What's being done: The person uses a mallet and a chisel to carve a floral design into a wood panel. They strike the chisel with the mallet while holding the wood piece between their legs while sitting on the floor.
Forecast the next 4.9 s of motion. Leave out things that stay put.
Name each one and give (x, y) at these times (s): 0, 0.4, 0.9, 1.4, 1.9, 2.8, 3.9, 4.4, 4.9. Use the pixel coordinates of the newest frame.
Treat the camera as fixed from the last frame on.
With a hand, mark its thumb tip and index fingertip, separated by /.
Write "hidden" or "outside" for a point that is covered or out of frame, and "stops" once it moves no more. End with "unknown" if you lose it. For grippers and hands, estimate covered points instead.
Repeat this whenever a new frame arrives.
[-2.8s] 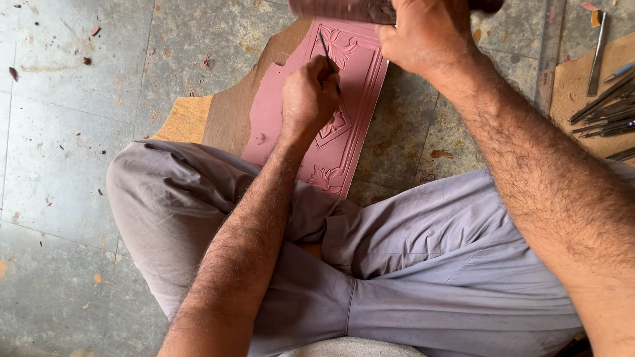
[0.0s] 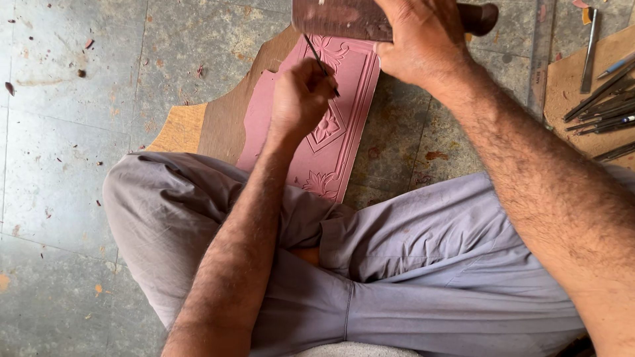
dark wooden mallet: hidden (385, 12) (396, 7) (368, 11) (371, 4) (382, 12) hidden (379, 15) (379, 18)

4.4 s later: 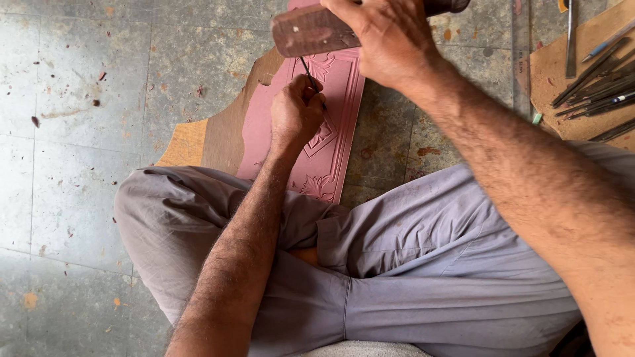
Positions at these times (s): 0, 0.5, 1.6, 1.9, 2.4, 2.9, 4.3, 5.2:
right hand: (363, 34)/outside (364, 42)/(325, 4) (351, 48)/outside (345, 39)/outside (346, 51)/(328, 7) (353, 48)/outside (367, 44)/(333, 6) (350, 54)/(335, 2)

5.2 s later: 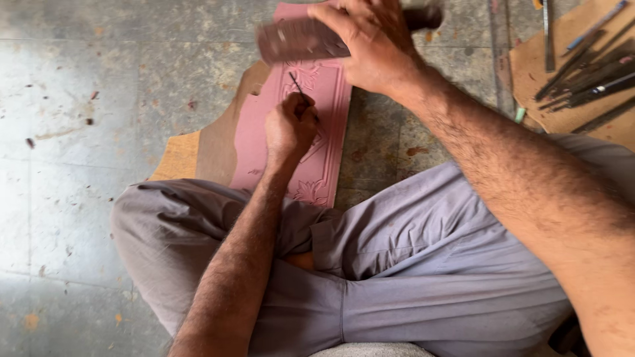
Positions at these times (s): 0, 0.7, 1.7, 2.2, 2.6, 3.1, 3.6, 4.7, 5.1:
dark wooden mallet: (337, 35) (340, 37) (337, 26) (339, 23) (340, 20) (333, 29) (333, 35) (332, 35) (343, 47)
thin metal chisel: (301, 91) (303, 94) (307, 98) (293, 92) (299, 94) (302, 95) (307, 98) (310, 101) (312, 101)
left hand: (312, 107)/(311, 103) (313, 111)/(314, 107) (318, 113)/(317, 110) (305, 106)/(306, 102) (311, 109)/(311, 106) (313, 109)/(313, 105) (317, 112)/(317, 107) (320, 115)/(320, 111) (322, 115)/(322, 112)

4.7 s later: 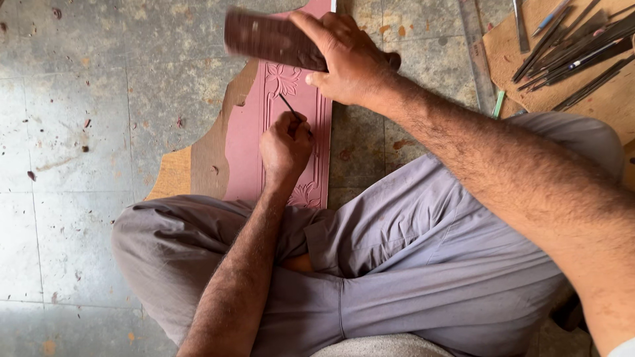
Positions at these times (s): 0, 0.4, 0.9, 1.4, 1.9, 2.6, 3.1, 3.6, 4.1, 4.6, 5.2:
dark wooden mallet: (306, 47) (317, 57) (320, 59) (320, 63) (331, 53) (381, 37) (394, 34) (403, 51) (412, 72) (390, 128) (389, 142)
thin metal chisel: (293, 111) (294, 112) (295, 112) (297, 112) (296, 121) (331, 130) (359, 137) (323, 117) (275, 151) hidden hidden
left hand: (304, 124)/(303, 120) (306, 124)/(306, 121) (307, 126)/(308, 124) (309, 127)/(308, 126) (308, 137)/(308, 133) (293, 142)/(291, 150) (362, 149)/(356, 153) (329, 134)/(327, 130) (279, 145)/(276, 145) (302, 145)/(305, 133) (317, 154)/(320, 137)
right hand: (309, 79)/(290, 24) (321, 66)/(291, 38) (329, 69)/(296, 42) (329, 74)/(295, 44) (341, 75)/(313, 34) (386, 69)/(380, 4) (399, 69)/(400, 8) (299, 72)/(294, 23) (416, 109)/(430, 68) (400, 149)/(383, 107) (402, 155)/(373, 122)

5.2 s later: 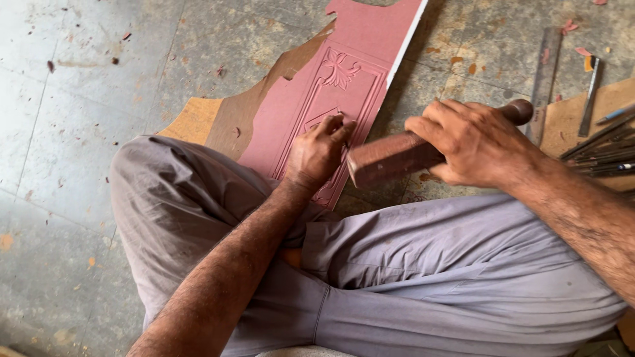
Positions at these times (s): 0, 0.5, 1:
right hand: (428, 166)/(415, 123) (432, 154)/(417, 121) (436, 149)/(423, 113)

